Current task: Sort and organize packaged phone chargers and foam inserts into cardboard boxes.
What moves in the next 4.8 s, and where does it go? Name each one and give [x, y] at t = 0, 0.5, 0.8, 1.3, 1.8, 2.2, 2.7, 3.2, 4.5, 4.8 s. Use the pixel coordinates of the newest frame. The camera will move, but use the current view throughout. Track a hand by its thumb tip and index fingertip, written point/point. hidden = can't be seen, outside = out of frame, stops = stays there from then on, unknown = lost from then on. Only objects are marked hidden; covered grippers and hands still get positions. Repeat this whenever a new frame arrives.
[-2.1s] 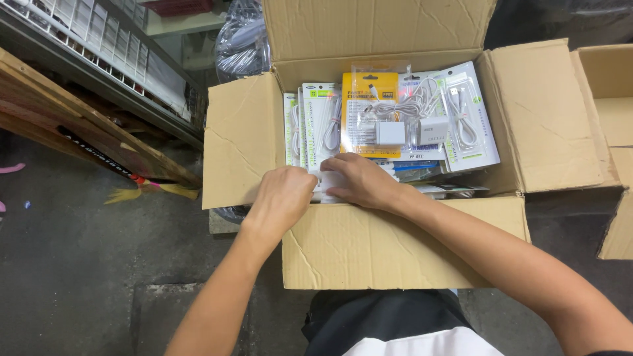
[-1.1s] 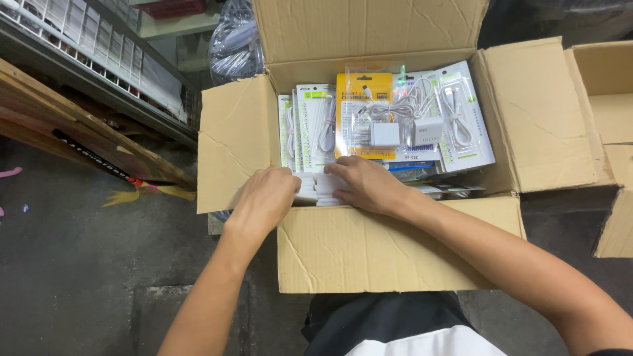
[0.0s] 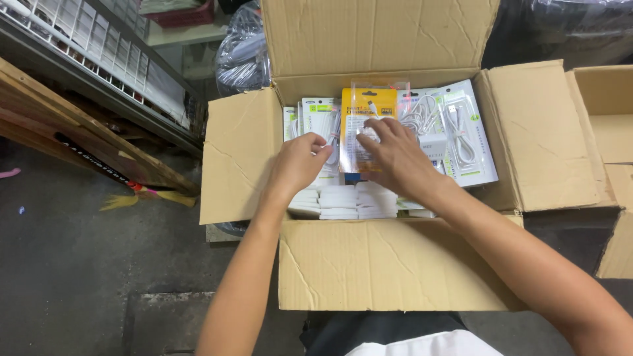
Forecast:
white and green packaged USB cable: [321, 133] [321, 133] [321, 133] [320, 140] [316, 136] [310, 137] [362, 131] [440, 115] [469, 124] [469, 126]
orange blister-packed charger: [370, 130] [375, 127] [377, 128] [374, 129] [376, 128] [374, 127] [390, 116] stops
left hand: [330, 148]/[322, 144] [359, 146]/[351, 153] [328, 133]/[319, 141] [313, 164]/[302, 167] [316, 154]/[302, 153] [300, 153]/[293, 148] [357, 157]/[349, 144] [430, 141]/[418, 113] [436, 150]/[447, 128] [464, 170]/[455, 150]
right hand: [365, 178]/[358, 137] [376, 172]/[372, 144] [366, 166]/[366, 133] [342, 172]/[340, 157] [336, 179]/[319, 154] [317, 180]/[306, 149] [392, 145]/[396, 133] [457, 129]/[462, 123] [483, 128]/[494, 135] [489, 128]/[508, 109]

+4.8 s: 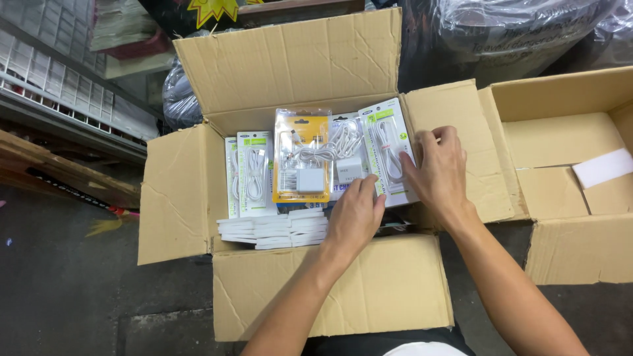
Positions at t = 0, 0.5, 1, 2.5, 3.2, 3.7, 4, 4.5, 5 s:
white and green packaged USB cable: [388, 152] [384, 150] [382, 142] [383, 149] [387, 138] [393, 144] [396, 146] [401, 134] hidden
white and green packaged USB cable: [256, 174] [256, 174] [256, 174] [257, 166] [254, 157] [277, 127] [342, 143] [373, 166] [387, 144]
left hand: [383, 197]/[374, 177] [381, 196]/[374, 172] [386, 174]/[376, 149] [264, 177]/[238, 167] [266, 175]/[247, 170] [284, 154]/[262, 144] [347, 166]/[325, 149] [377, 170]/[354, 154] [377, 164]/[364, 144]
right hand: [403, 155]/[418, 136] [393, 169]/[402, 142] [395, 157]/[403, 136] [319, 172]/[318, 157] [373, 166]/[376, 152] [389, 170]/[389, 156] [384, 172]/[386, 157] [384, 176]/[384, 150] [396, 149]/[411, 119]

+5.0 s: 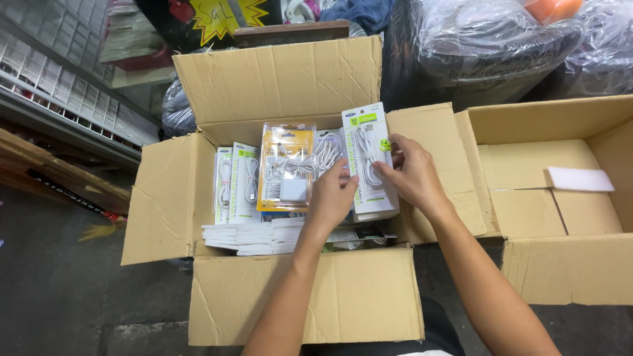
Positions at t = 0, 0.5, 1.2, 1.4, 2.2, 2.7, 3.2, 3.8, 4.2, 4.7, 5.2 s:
white and green packaged USB cable: [369, 160] [371, 157] [377, 161] [376, 161] [376, 159] [375, 160] [381, 164] stops
white and green packaged USB cable: [244, 183] [244, 183] [244, 183] [244, 183] [244, 183] [244, 183] [247, 178] [249, 179] [240, 177] [231, 170] [280, 171]
orange blister-packed charger: [287, 167] [287, 167] [287, 167] [287, 167] [287, 167] [287, 167] [286, 170] [277, 173] [274, 176] [269, 179] [285, 165]
left hand: [358, 179]/[348, 159] [378, 179]/[353, 162] [373, 183]/[360, 164] [366, 173]/[359, 158] [370, 166]/[361, 147] [353, 163]/[344, 140] [248, 176]/[238, 169] [252, 196]/[237, 193] [241, 192]/[230, 192] [224, 188]/[215, 190] [278, 191]/[270, 191]
right hand: [376, 165]/[391, 138] [381, 165]/[389, 140] [390, 165]/[397, 147] [388, 165]/[395, 146] [385, 163]/[397, 144] [367, 162]/[373, 140] [285, 206]/[284, 190] [278, 214]/[275, 200] [284, 216]/[280, 202] [284, 216]/[280, 196] [314, 179]/[313, 176]

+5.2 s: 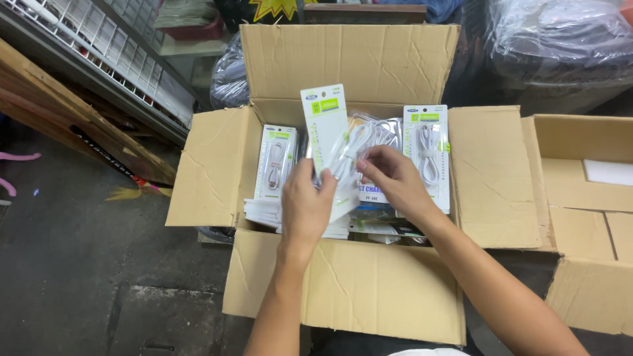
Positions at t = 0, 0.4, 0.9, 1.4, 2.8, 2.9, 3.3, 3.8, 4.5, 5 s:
white and green packaged USB cable: [333, 150] [409, 150] [425, 148] stops
white and green boxed USB cable: [276, 164] [276, 164] [276, 164] [276, 164] [280, 158] [281, 158] [279, 158] [280, 156] stops
orange blister-packed charger: [354, 129] [354, 129] [354, 129] [354, 129] [325, 143] [323, 142] [315, 138] stops
left hand: [327, 171]/[318, 170] [387, 169]/[384, 164] [402, 160]/[399, 144] [412, 161]/[403, 152] [290, 169]/[276, 161] [297, 179]/[276, 163] [284, 179]/[271, 158] [286, 177]/[272, 154] [280, 173]/[273, 152] [284, 168]/[269, 155]
right hand: [363, 164]/[361, 161] [422, 156]/[419, 151] [451, 145]/[450, 142] [448, 144]/[446, 141] [328, 191]/[325, 177] [322, 190]/[320, 177] [319, 188]/[319, 174] [320, 187]/[318, 175] [334, 180]/[335, 168] [337, 181]/[336, 169]

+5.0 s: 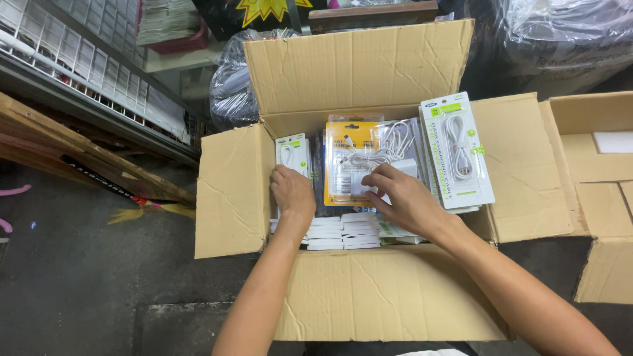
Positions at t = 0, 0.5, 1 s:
left hand: [299, 183]/[282, 172] [300, 178]/[286, 159] [297, 177]/[287, 157]

